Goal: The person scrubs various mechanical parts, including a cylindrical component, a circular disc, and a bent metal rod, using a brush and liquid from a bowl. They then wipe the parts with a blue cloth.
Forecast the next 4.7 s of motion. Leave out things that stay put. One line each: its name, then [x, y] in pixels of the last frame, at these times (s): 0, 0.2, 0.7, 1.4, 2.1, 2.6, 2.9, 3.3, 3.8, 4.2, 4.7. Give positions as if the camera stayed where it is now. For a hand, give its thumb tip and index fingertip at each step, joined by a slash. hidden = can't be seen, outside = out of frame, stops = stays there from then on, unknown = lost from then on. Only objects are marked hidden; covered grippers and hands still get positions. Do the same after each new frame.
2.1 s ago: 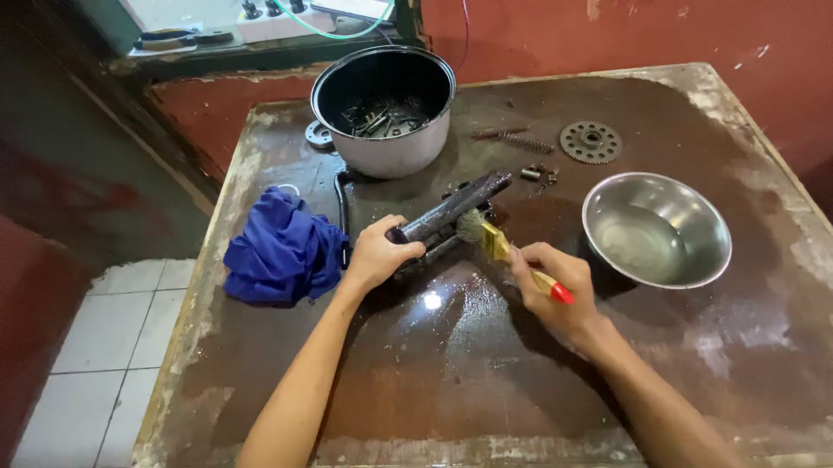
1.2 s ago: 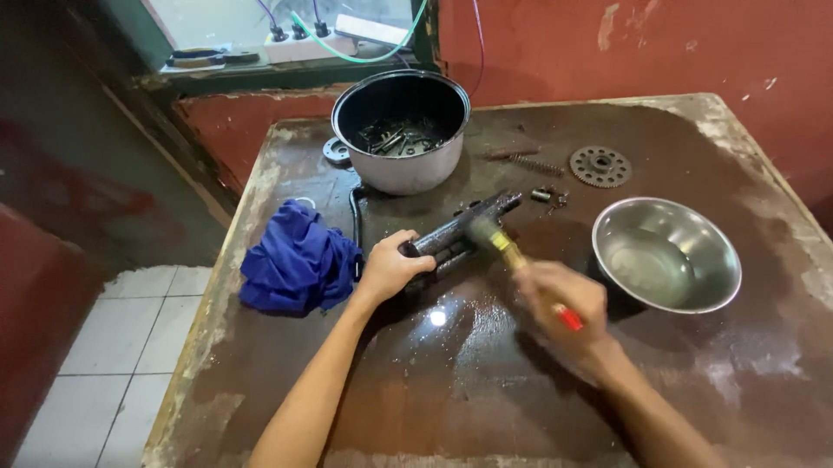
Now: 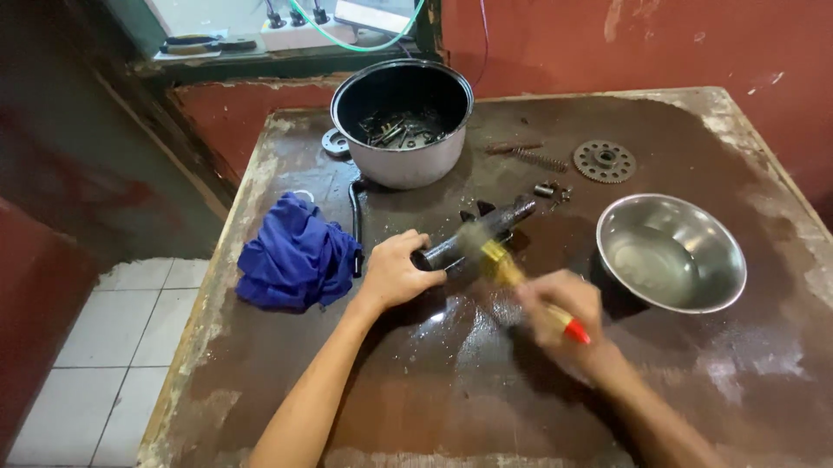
yellow paintbrush with red tip: [518, 281] [542, 256] [532, 261] [487, 294] [504, 274] [517, 269] [532, 263] [498, 289] [535, 250] [504, 274] [516, 254]
right hand: [531, 274]/[534, 279] [535, 273]/[539, 277] [546, 259]/[552, 259] [504, 295]/[508, 295] [504, 292]/[506, 288] [532, 270]/[532, 268] [537, 270]/[536, 269] [505, 299]/[510, 295] [538, 260]/[540, 253] [516, 274]/[520, 265] [513, 270]/[514, 264]

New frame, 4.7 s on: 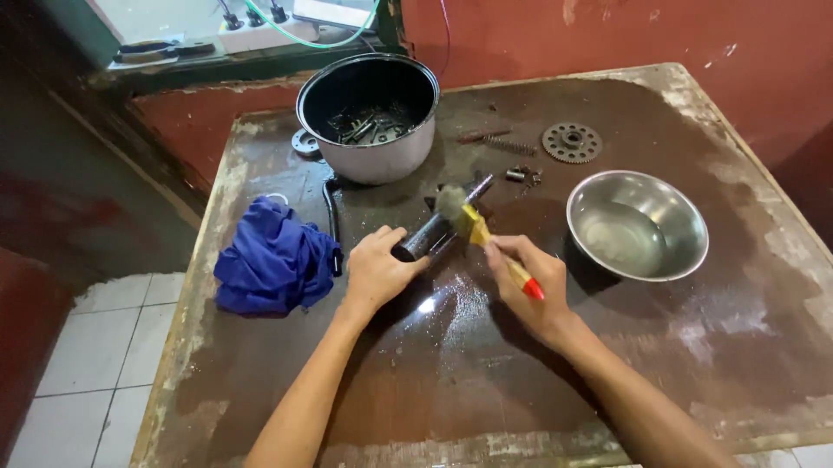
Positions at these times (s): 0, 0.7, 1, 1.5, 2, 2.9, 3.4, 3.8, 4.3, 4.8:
yellow paintbrush with red tip: [488, 241] [550, 202] [588, 183] [603, 132] [546, 141] [326, 182] [360, 181] [525, 160] [658, 209] [656, 190]
dark metal cylinder with brackets: [442, 220] [443, 220] [478, 202] [511, 142] [502, 134] [511, 138] stops
round silver metal disc: [306, 142] [306, 142] [306, 142] [306, 142] [306, 142] [315, 134] [304, 146] [279, 155] [464, 232] [461, 241]
left hand: [426, 260]/[406, 236] [426, 261]/[405, 241] [466, 241]/[445, 222] [515, 168]/[490, 157] [484, 167]/[461, 144] [321, 157]/[317, 138] [316, 158]/[300, 149] [294, 153]/[283, 158] [447, 205]/[480, 215] [439, 222]/[468, 206]
right hand: [486, 256]/[486, 250] [561, 185]/[563, 202] [593, 165]/[594, 183] [601, 112]/[605, 130] [554, 122]/[560, 142] [315, 174]/[328, 179] [352, 176]/[363, 180] [528, 133]/[532, 149] [661, 183]/[658, 201] [689, 174]/[677, 177]

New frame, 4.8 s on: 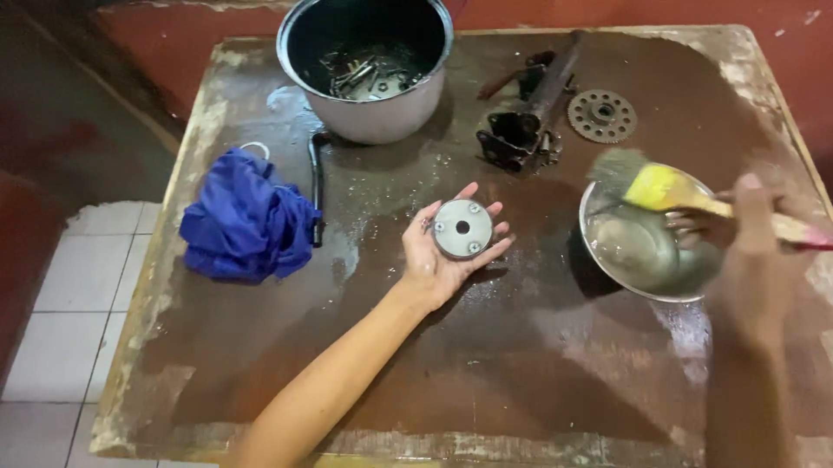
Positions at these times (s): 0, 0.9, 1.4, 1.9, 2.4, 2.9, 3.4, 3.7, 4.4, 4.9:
yellow paintbrush with red tip: [703, 200] [495, 213] [490, 269] [482, 274] [494, 242] [508, 230] [721, 242] [736, 227] [474, 222] [479, 230]
round silver metal disc: [462, 227] [449, 220] [440, 213] [438, 215] [437, 212] [441, 212] [451, 213] [439, 215] [421, 223] [422, 224]
left hand: [440, 202]/[476, 185] [421, 195]/[454, 178] [412, 187]/[443, 165] [408, 187]/[443, 166] [413, 191]/[444, 166] [413, 192]/[446, 166] [433, 190]/[458, 193] [411, 196]/[448, 196] [395, 204]/[423, 189] [395, 206]/[428, 191]
right hand: [751, 187]/[734, 188] [495, 220]/[495, 213] [496, 267]/[495, 267] [489, 271]/[493, 279] [502, 247]/[502, 248] [513, 230]/[511, 234] [731, 213]/[728, 235] [777, 210]/[758, 226] [474, 226]/[473, 230] [476, 234]/[473, 236]

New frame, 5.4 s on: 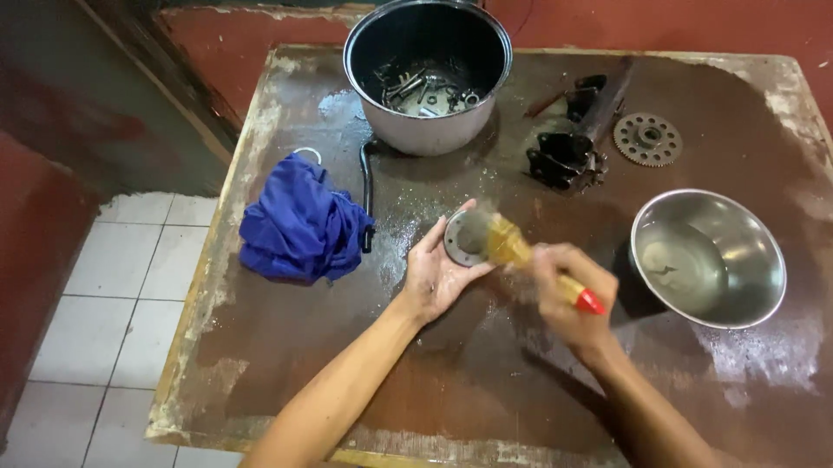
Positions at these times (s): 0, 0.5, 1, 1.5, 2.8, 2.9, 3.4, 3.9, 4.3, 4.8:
yellow paintbrush with red tip: [527, 257] [518, 266] [513, 276] [513, 288] [503, 276] [510, 278] [497, 287] [507, 273] [532, 260] [520, 277]
right hand: [530, 260]/[526, 262] [529, 259]/[524, 262] [534, 266]/[529, 271] [534, 272]/[531, 280] [517, 274]/[513, 270] [515, 275]/[511, 273] [521, 283]/[520, 281] [518, 273]/[515, 270] [528, 267]/[527, 267] [526, 272]/[521, 276]

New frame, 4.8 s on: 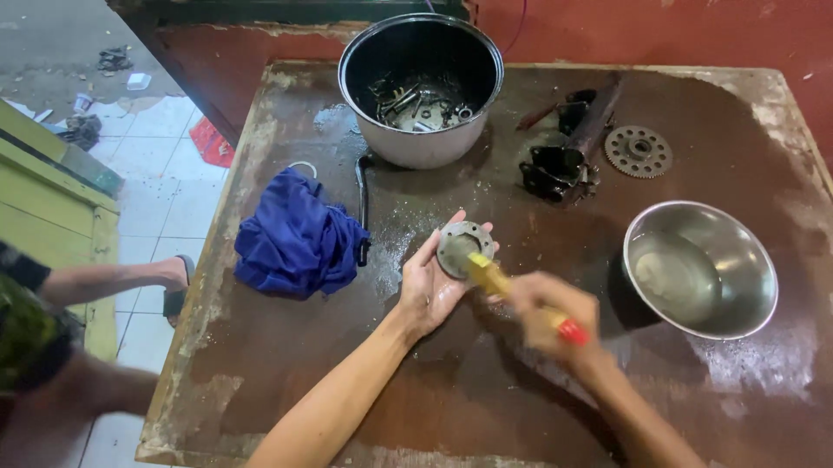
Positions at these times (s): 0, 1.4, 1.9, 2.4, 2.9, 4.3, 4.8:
yellow paintbrush with red tip: [513, 289] [759, 278] [548, 252] [520, 265] [489, 299] [510, 309] [510, 311]
left hand: [436, 230]/[466, 210] [425, 225]/[459, 222] [439, 228]/[472, 213] [438, 226]/[468, 208] [437, 226]/[456, 200] [416, 226]/[480, 223] [414, 223]/[486, 243]
right hand: [519, 284]/[514, 288] [777, 257]/[774, 276] [563, 235]/[559, 253] [521, 271]/[518, 272] [487, 307]/[493, 316] [520, 305]/[521, 314] [525, 302]/[524, 309]

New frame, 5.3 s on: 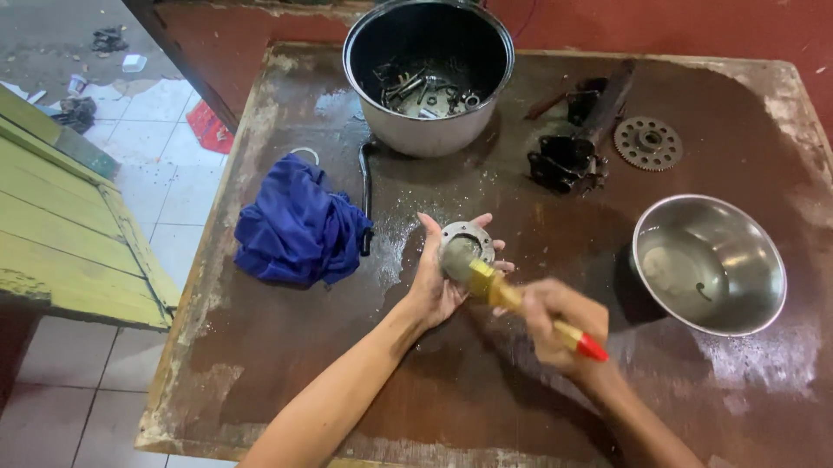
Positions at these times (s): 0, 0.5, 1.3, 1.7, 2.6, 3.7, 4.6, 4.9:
yellow paintbrush with red tip: [518, 300] [514, 291] [517, 288] [524, 292] [533, 276] [530, 278] [517, 300] [514, 310]
left hand: [419, 215]/[490, 222] [416, 217]/[476, 209] [407, 216]/[460, 197] [411, 217]/[468, 200] [422, 219]/[487, 210] [443, 227]/[489, 226] [434, 221]/[490, 227] [427, 222]/[475, 218]
right hand: [535, 284]/[532, 299] [531, 283]/[528, 292] [529, 283]/[526, 286] [522, 298]/[527, 307] [541, 274]/[537, 274] [542, 279]/[538, 283] [534, 291]/[534, 297] [537, 299]/[540, 307]

